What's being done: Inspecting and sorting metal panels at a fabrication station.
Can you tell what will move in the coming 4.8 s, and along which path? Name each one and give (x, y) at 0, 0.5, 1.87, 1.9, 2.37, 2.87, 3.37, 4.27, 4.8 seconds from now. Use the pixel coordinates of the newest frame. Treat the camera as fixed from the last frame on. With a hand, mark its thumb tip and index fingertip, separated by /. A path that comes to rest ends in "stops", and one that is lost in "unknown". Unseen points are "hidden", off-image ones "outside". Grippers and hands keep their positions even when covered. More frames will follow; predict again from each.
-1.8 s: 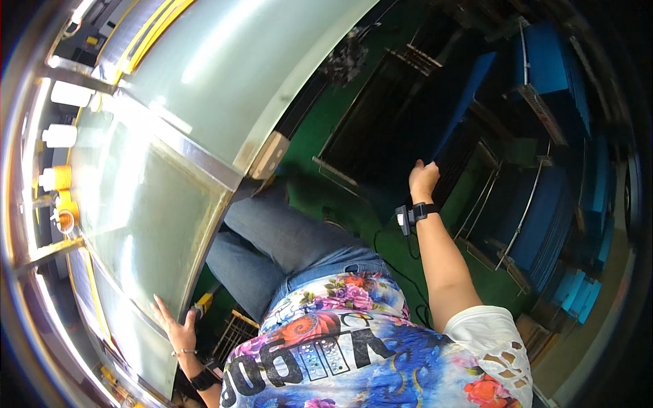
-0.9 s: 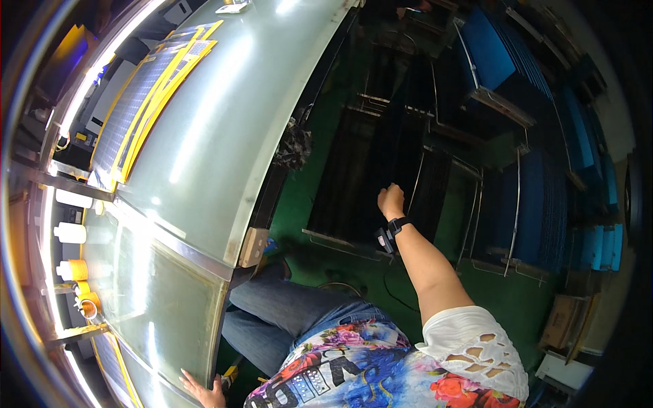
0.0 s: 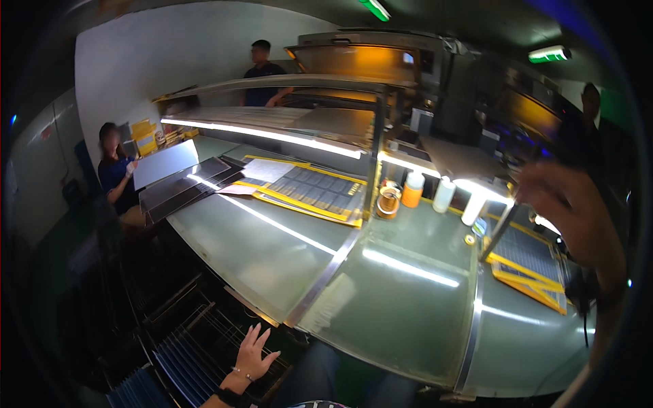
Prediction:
pale lavender copper-edged panel: hidden hidden (282, 127) (277, 132) (255, 262) (248, 269) (248, 269) (248, 269) (267, 264)
pale lavender copper-edged panel: hidden hidden (215, 376) (215, 377) (218, 366) (209, 364) (216, 318) (373, 299) (401, 326)
transparent patterned film: hidden hidden (280, 126) (274, 131) (250, 261) (244, 269) (244, 269) (244, 269) (264, 262)
left hand: (276, 357)/(265, 334) (224, 375)/(212, 365) (210, 368)/(209, 373) (211, 368)/(209, 373) (214, 359)/(209, 362) (194, 347)/(195, 350) (165, 269)/(176, 290) (320, 248)/(324, 237) (281, 290)/(272, 271)
right hand: (529, 199)/(520, 181) (317, 140)/(328, 121) (290, 140)/(295, 141) (290, 146)/(291, 145) (318, 285)/(295, 281) (307, 394)/(283, 375) (268, 337)/(265, 332) (379, 376)/(373, 363) (388, 367)/(375, 371)

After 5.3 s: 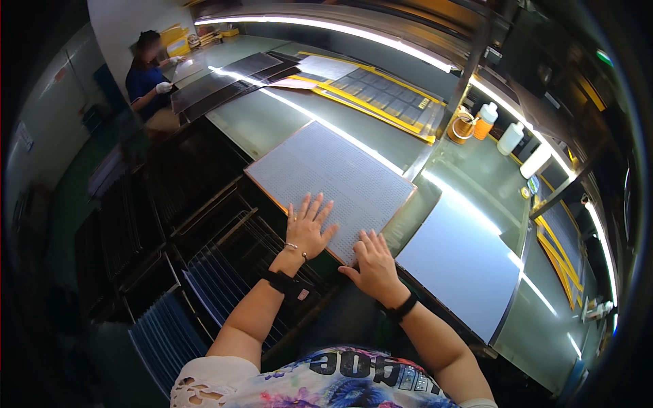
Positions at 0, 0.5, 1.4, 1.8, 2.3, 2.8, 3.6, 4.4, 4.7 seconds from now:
transparent patterned film: (332, 184) (314, 175) (420, 255) (462, 277) (465, 271) (465, 266) stops
left hand: (335, 226)/(328, 202) (323, 222)/(318, 217) (340, 215)/(371, 228) (370, 266)/(365, 269) (379, 255)/(380, 248) (383, 255)/(384, 248) (381, 261)/(399, 251) (438, 209)/(433, 186) (437, 204)/(432, 183)
right hand: (349, 264)/(362, 249) (385, 183)/(382, 188) (466, 337)/(467, 327) (474, 353)/(472, 353) (479, 343)/(479, 348) (482, 345)/(480, 351) (496, 310)/(508, 290) (502, 284)/(514, 265) (502, 284)/(514, 265)

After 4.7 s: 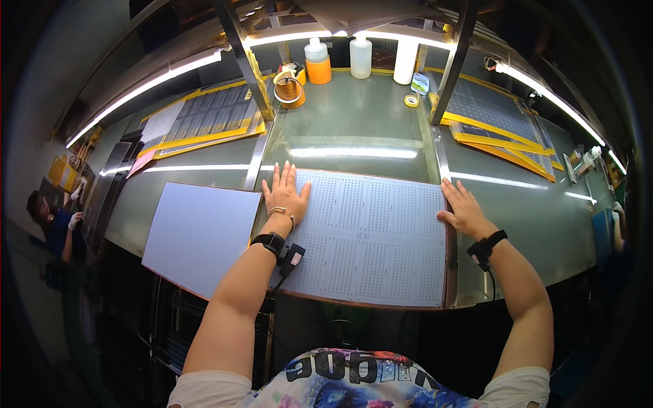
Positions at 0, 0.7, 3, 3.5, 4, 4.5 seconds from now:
pale lavender copper-edged panel: (198, 235) (198, 235) (194, 245) (186, 275) (187, 316) (191, 314)
right hand: (440, 217)/(445, 186) (443, 268)/(452, 220) (242, 163)/(236, 152) (219, 262)/(226, 258) (234, 332)/(239, 328) (231, 330)/(236, 325)

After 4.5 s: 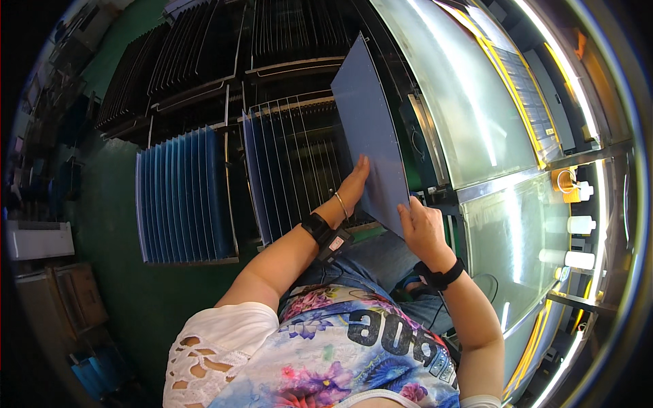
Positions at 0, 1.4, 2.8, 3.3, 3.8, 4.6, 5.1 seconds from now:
pale lavender copper-edged panel: (372, 138) (359, 146) hidden hidden hidden hidden hidden
blue grid-patterned panel: hidden hidden (575, 361) (559, 372) (493, 377) (481, 387) (481, 387)
left hand: (363, 158)/(369, 160) (360, 160)/(350, 161) (352, 173)/(354, 147) (437, 119)/(441, 86) (471, 301)/(492, 303) (486, 189)/(478, 200) (479, 171)/(473, 175)
right hand: (402, 207)/(408, 209) (388, 194)/(397, 190) (559, 381)/(555, 370) (524, 395)/(527, 391) (456, 377)/(450, 369) (234, 403)/(232, 403) outside/(220, 407)

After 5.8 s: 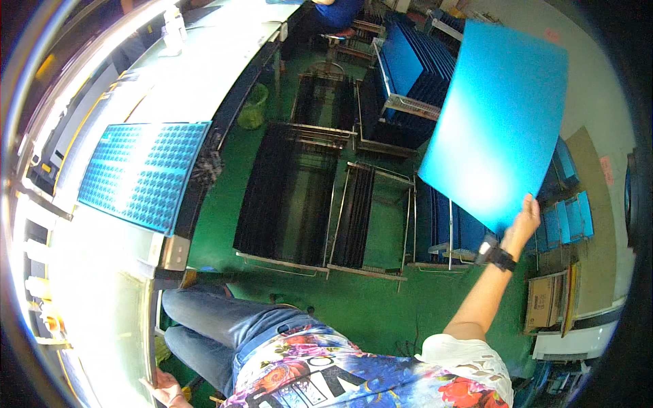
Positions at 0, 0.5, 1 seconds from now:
plain teal-blue panel: (500, 122) (148, 126) (88, 244)
left hand: (140, 376)/(143, 368) (154, 388)/(159, 377) (108, 360)/(114, 342)
right hand: (529, 195)/(525, 193) (185, 197)/(184, 187) (145, 305)/(139, 301)

